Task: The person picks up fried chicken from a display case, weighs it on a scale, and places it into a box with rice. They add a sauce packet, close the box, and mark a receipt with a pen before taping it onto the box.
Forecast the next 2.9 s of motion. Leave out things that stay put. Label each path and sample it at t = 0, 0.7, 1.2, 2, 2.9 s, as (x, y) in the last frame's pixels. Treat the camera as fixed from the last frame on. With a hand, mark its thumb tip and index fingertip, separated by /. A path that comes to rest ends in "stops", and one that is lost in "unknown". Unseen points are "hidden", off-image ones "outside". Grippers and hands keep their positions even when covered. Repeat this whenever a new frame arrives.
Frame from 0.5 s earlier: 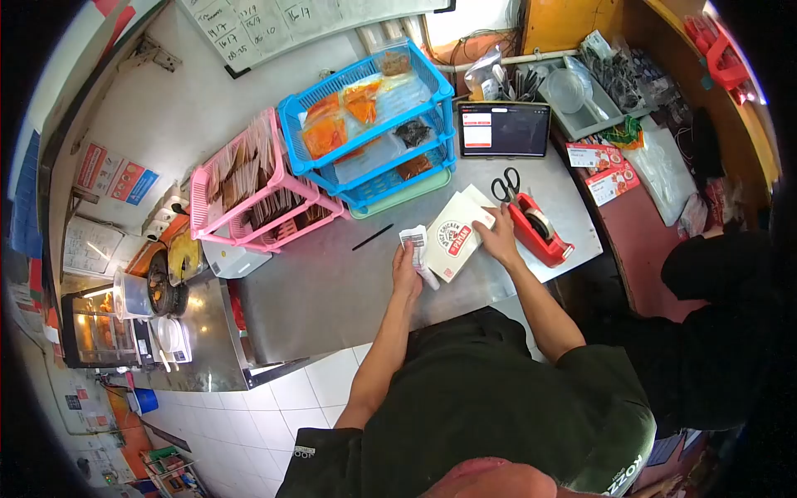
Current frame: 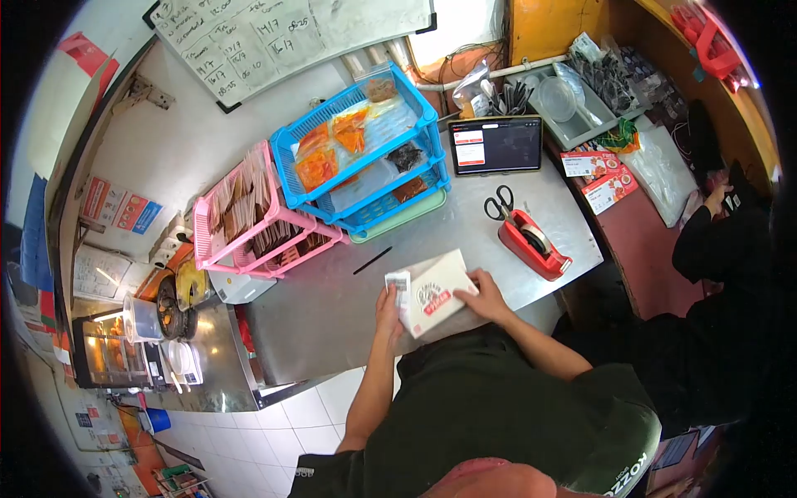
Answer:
paper receipt: (400, 295) (397, 277) (433, 298) stops
left hand: (391, 284)/(399, 279) (386, 269)/(396, 268) (428, 291)/(431, 276) (434, 300)/(426, 267) (437, 300)/(429, 267)
right hand: (457, 294)/(468, 278) (495, 285)/(504, 265) (558, 256)/(562, 261) (568, 288)/(572, 292) (576, 271)/(571, 271)

